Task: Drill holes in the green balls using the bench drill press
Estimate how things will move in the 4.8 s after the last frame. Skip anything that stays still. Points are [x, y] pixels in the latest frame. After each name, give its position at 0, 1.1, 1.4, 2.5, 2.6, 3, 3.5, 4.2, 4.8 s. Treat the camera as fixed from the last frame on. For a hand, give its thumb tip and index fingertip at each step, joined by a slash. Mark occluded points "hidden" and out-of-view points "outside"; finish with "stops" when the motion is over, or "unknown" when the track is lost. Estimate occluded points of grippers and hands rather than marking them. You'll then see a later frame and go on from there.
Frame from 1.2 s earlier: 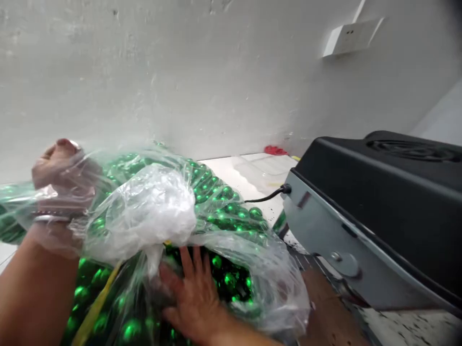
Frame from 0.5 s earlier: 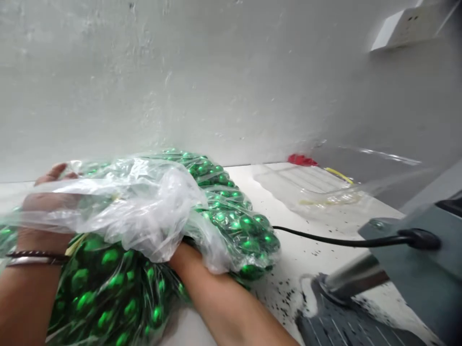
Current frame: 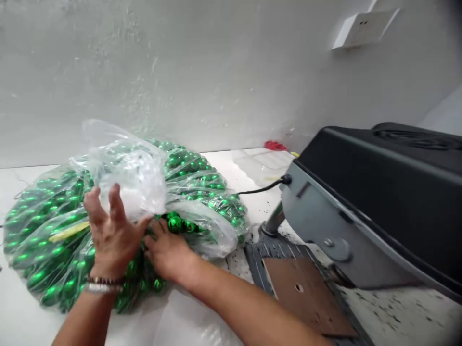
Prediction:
clear plastic bag of green balls: hidden [135, 212] [137, 215] [120, 222] [125, 224] [131, 228] [126, 225] [124, 236] [129, 232]
left hand: [156, 219]/[130, 192] [181, 258]/[177, 236] [163, 253]/[162, 235] [173, 265]/[154, 227] [166, 283]/[160, 250] [190, 268]/[190, 255] [192, 261]/[192, 241] [218, 331]/[207, 297] [220, 291]/[205, 267]

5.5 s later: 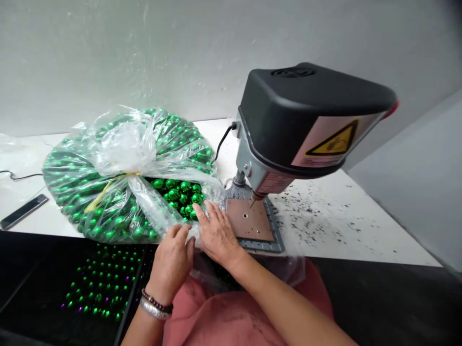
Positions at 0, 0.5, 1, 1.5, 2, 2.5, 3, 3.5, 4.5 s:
drill press lever with red knob: [392, 108] [392, 108] [392, 108] [392, 108] [392, 108] [369, 108] [395, 143] [379, 214] [412, 147]
shiny green ball: hidden [218, 230] [244, 216] [244, 213] [248, 212] [249, 213] [248, 214] [248, 213] [257, 253]
shiny green ball: hidden [205, 246] [240, 221] hidden hidden hidden hidden hidden hidden
left hand: [190, 236]/[191, 230] [209, 239]/[215, 219] [251, 223]/[244, 212] [247, 217]/[241, 208] [251, 218]/[245, 206] [251, 219]/[245, 211] [251, 220]/[245, 211] [252, 220]/[246, 211] [262, 264]/[258, 241]
right hand: [202, 224]/[196, 204] [213, 238]/[214, 229] [306, 206]/[294, 209] [322, 214]/[308, 220] [321, 218]/[307, 221] [425, 44]/[358, 88] [398, 102]/[381, 141] [357, 200]/[359, 208] [417, 111]/[388, 138]

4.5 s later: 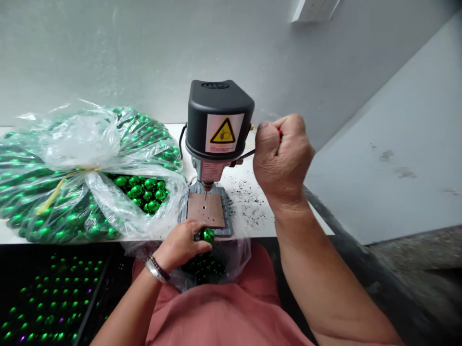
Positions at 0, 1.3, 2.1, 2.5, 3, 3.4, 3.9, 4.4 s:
drill press lever with red knob: [274, 142] [280, 146] [265, 195] [280, 154] [267, 124] [262, 114] stops
shiny green ball: hidden [207, 204] [206, 204] [204, 204] [205, 195] stops
left hand: [210, 243]/[210, 226] [207, 209]/[208, 199] [209, 210]/[208, 199] [207, 211]/[206, 202] [168, 211]/[170, 212] [171, 209]/[168, 204] [159, 212]/[151, 204] [152, 219]/[143, 209]
right hand: [268, 119]/[265, 136] [273, 130]/[266, 143] [251, 187]/[254, 188] [260, 151]/[262, 160] [258, 109]/[266, 125] [289, 66]/[250, 108] [260, 115]/[252, 110] [251, 114]/[244, 131]

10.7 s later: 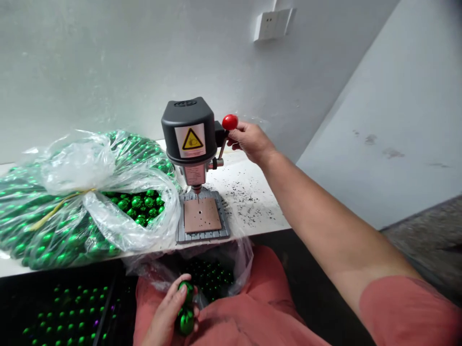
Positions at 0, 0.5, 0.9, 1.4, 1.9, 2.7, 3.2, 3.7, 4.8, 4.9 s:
drill press lever with red knob: [230, 123] [230, 123] [230, 123] [230, 123] [230, 123] [230, 123] [230, 123] [230, 123] [246, 170] [246, 176]
shiny green ball: [186, 291] [184, 289] [187, 273] [191, 250] [187, 222] [195, 210] [199, 210] stops
shiny green ball: [185, 321] [182, 322] [184, 303] [187, 278] [180, 240] hidden hidden hidden hidden hidden
right hand: [223, 128]/[225, 133] [221, 129]/[224, 138] [220, 125]/[223, 136] [220, 128]/[223, 136] [222, 128]/[223, 136] [249, 145]/[246, 151] [263, 155]/[261, 160] [237, 101]/[236, 129] [236, 164]/[235, 167] [235, 168]/[236, 171]

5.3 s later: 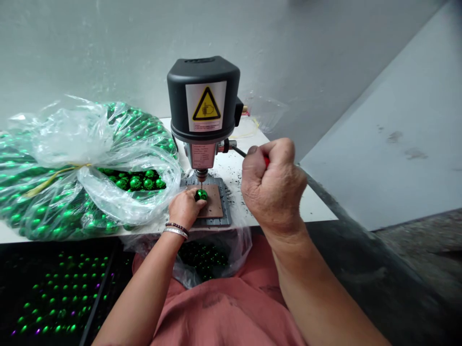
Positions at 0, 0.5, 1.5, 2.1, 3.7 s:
drill press lever with red knob: [263, 162] [260, 167] [254, 179] [252, 180] [249, 98]
right hand: [255, 149]/[255, 156] [252, 158]/[251, 161] [247, 172]/[246, 168] [245, 173]/[245, 170] [239, 105]/[234, 115]

